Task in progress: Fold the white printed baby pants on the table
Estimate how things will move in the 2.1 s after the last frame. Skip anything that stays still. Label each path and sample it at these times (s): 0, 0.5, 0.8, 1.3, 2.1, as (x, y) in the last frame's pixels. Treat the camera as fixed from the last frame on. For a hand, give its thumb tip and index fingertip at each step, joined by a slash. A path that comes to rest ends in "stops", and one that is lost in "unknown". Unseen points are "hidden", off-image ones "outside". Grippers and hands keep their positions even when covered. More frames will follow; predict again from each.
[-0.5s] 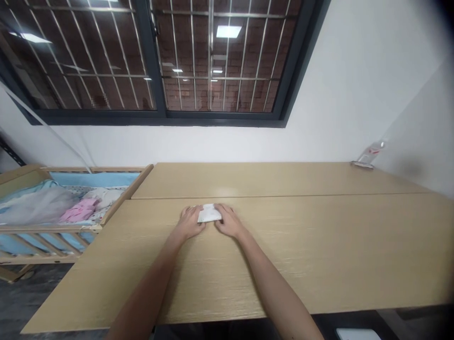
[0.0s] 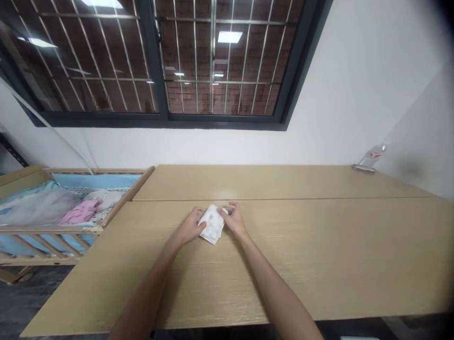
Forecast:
left hand: (204, 221)/(204, 212) (205, 228)/(203, 222) (214, 236)/(209, 228) (225, 252)/(214, 237) (205, 235)/(198, 232)
right hand: (219, 209)/(228, 203) (214, 212)/(219, 207) (217, 210)/(217, 203) (208, 237)/(198, 227) (223, 200)/(221, 196)

